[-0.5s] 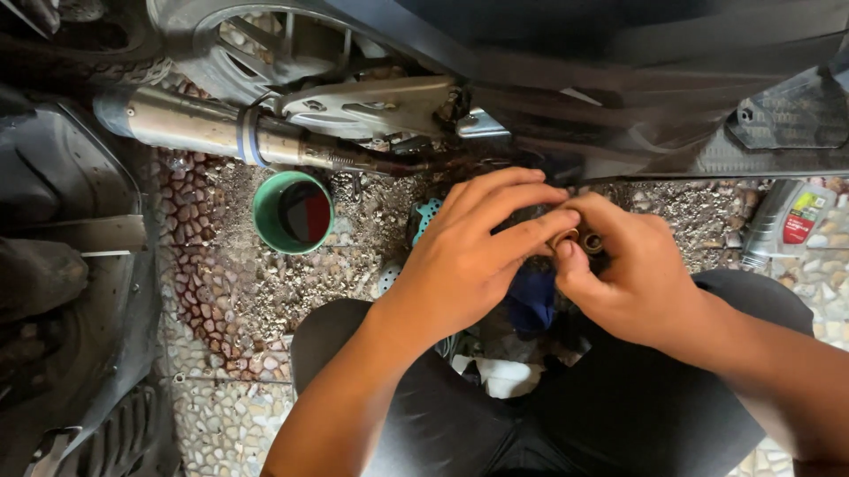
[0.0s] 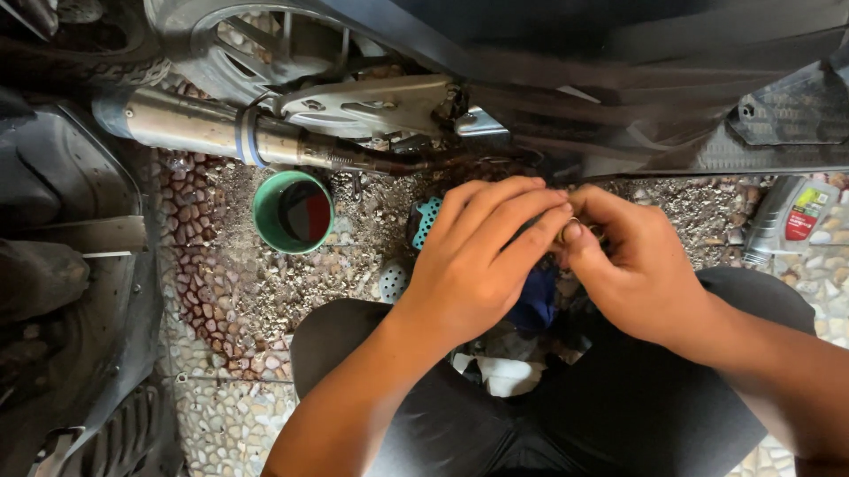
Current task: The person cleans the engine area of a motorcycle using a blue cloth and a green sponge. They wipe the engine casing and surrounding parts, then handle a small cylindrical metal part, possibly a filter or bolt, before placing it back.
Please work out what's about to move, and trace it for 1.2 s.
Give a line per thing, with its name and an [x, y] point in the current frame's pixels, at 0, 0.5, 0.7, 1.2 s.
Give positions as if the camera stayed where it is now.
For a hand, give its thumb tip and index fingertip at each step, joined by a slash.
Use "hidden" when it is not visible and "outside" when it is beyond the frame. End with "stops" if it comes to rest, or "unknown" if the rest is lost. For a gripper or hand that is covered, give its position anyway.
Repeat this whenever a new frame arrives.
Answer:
right hand: [567, 230]/[557, 225] [603, 209]/[582, 195] [615, 203]/[603, 198] [579, 239]/[564, 217]

